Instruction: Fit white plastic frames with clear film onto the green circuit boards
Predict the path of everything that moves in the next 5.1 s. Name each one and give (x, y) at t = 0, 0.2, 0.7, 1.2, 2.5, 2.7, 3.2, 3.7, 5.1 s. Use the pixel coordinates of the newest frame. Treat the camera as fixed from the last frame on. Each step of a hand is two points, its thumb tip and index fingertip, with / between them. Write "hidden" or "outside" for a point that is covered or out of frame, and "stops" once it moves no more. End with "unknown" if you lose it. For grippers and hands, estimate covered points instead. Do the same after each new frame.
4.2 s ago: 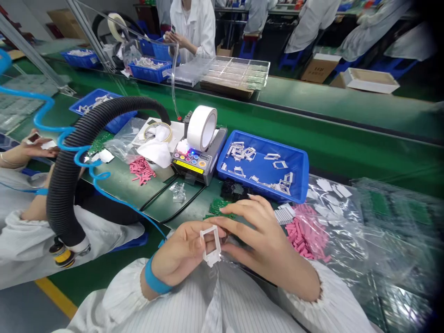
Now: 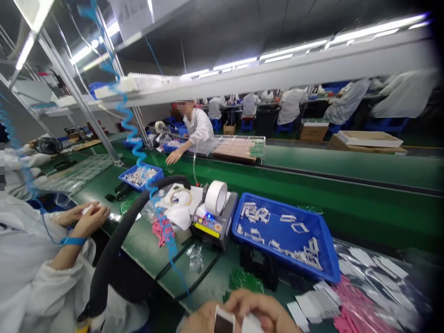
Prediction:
white plastic frame: hidden (223, 324) outside outside (246, 329) (245, 332) (228, 329) (216, 302) (182, 300)
dark glass display panel: hidden (222, 322) hidden hidden hidden hidden hidden hidden (182, 300)
white backing sheet: hidden (276, 302) outside outside (246, 329) outside (228, 329) (216, 302) hidden

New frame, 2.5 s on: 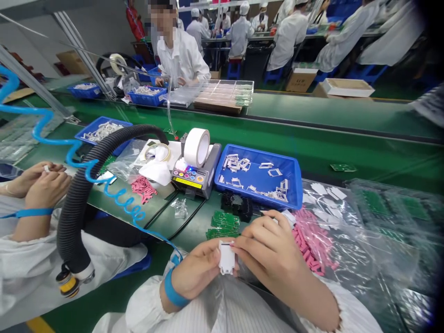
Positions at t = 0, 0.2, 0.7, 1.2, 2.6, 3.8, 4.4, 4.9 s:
white plastic frame: (226, 258) (225, 261) (210, 263) (199, 243) (170, 243) (205, 232) (177, 230) (209, 245)
dark glass display panel: hidden hidden hidden hidden (170, 243) (205, 232) (177, 230) hidden
white backing sheet: (227, 258) (226, 261) (210, 263) (199, 243) hidden hidden hidden (208, 245)
left hand: (220, 248)/(237, 245) (221, 250)/(237, 253) (205, 245)/(229, 253) (195, 256)/(202, 231) (167, 243)/(169, 233) (201, 231)/(206, 223) (174, 228)/(178, 223) (211, 251)/(218, 234)
right hand: (238, 242)/(236, 251) (230, 240)/(229, 249) (220, 266)/(204, 243) (194, 249)/(196, 236) (185, 218)/(192, 230) (211, 221)/(213, 230) (228, 240)/(225, 232) (237, 233)/(241, 238)

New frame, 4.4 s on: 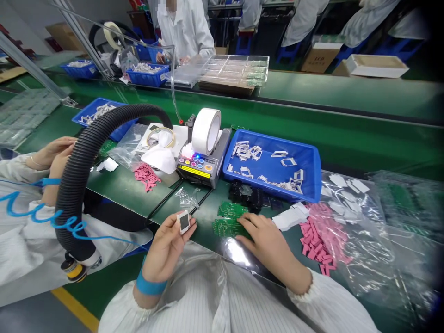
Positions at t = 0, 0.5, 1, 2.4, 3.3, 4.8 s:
white plastic frame: (183, 222) (218, 239) (220, 249) (211, 266) hidden hidden
white backing sheet: hidden (217, 239) (220, 249) hidden hidden hidden
green circuit board: hidden hidden hidden (222, 262) (340, 122) hidden
left hand: (180, 220)/(184, 214) (220, 245)/(229, 228) (213, 243)/(230, 232) (214, 245)/(232, 255) (212, 221)/(212, 218) (199, 181)/(203, 180)
right hand: (237, 232)/(233, 224) (249, 227)/(253, 232) (263, 266)/(248, 262) (218, 240)/(224, 241) (333, 134)/(338, 136) (215, 186)/(213, 185)

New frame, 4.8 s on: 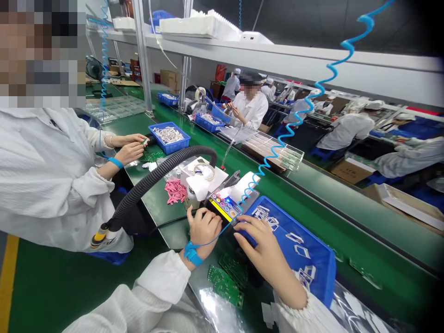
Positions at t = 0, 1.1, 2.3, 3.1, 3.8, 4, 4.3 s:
left hand: (220, 220)/(223, 221) (200, 227)/(198, 229) (217, 215)/(216, 212) (218, 219)/(217, 222) (219, 218)/(218, 225) (214, 223)/(210, 229) (200, 229)/(190, 236)
right hand: (237, 232)/(234, 230) (226, 227)/(229, 210) (227, 232)/(227, 211) (232, 230)/(231, 212) stops

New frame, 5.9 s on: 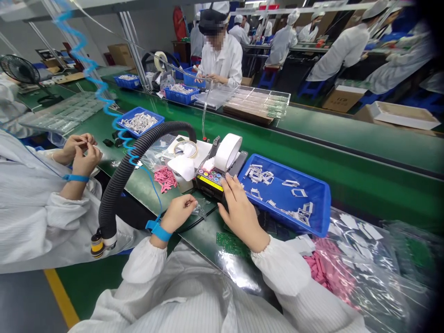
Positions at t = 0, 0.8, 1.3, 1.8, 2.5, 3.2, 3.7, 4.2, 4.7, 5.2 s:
left hand: (197, 202)/(196, 206) (207, 200)/(203, 197) (203, 194)/(203, 196) (208, 211)/(206, 202) (201, 208)/(204, 204) (211, 208)/(214, 210) (204, 200)/(210, 199) (193, 204)/(192, 202) (192, 200)/(191, 200) (191, 205)/(197, 191)
right hand: (222, 202)/(220, 178) (222, 202)/(220, 178) (222, 202)/(220, 178) (221, 201)/(220, 178) (221, 202)/(220, 179) (221, 202)/(220, 178) (221, 202)/(220, 178) (223, 203)/(221, 179) (268, 237)/(262, 227) (268, 230)/(264, 223)

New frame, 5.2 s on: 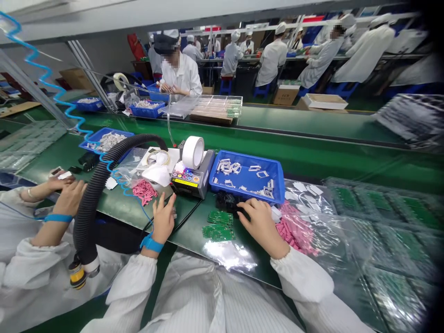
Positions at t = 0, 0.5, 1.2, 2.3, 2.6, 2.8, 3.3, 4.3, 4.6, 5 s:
white plastic frame: hidden (235, 181) (213, 235) (99, 282) (93, 286) (133, 273) (199, 276) (205, 267) (208, 268) (214, 269)
dark glass display panel: hidden hidden hidden (107, 276) (101, 289) (143, 273) (217, 261) (216, 243) (218, 244) (222, 248)
left hand: (173, 208)/(177, 194) (185, 244)/(189, 230) (212, 229)/(216, 221) (93, 283)/(89, 271) (92, 282)/(91, 272) (130, 266)/(137, 261) (197, 271)/(213, 272) (204, 277)/(217, 260) (207, 278)/(219, 260) (214, 279)/(228, 261)
right hand: (241, 210)/(237, 206) (233, 184)/(232, 180) (214, 244)/(213, 247) (105, 269)/(110, 267) (92, 293)/(93, 291) (146, 272)/(140, 267) (215, 255)/(210, 253) (223, 238)/(222, 244) (224, 238)/(223, 246) (228, 242)/(227, 249)

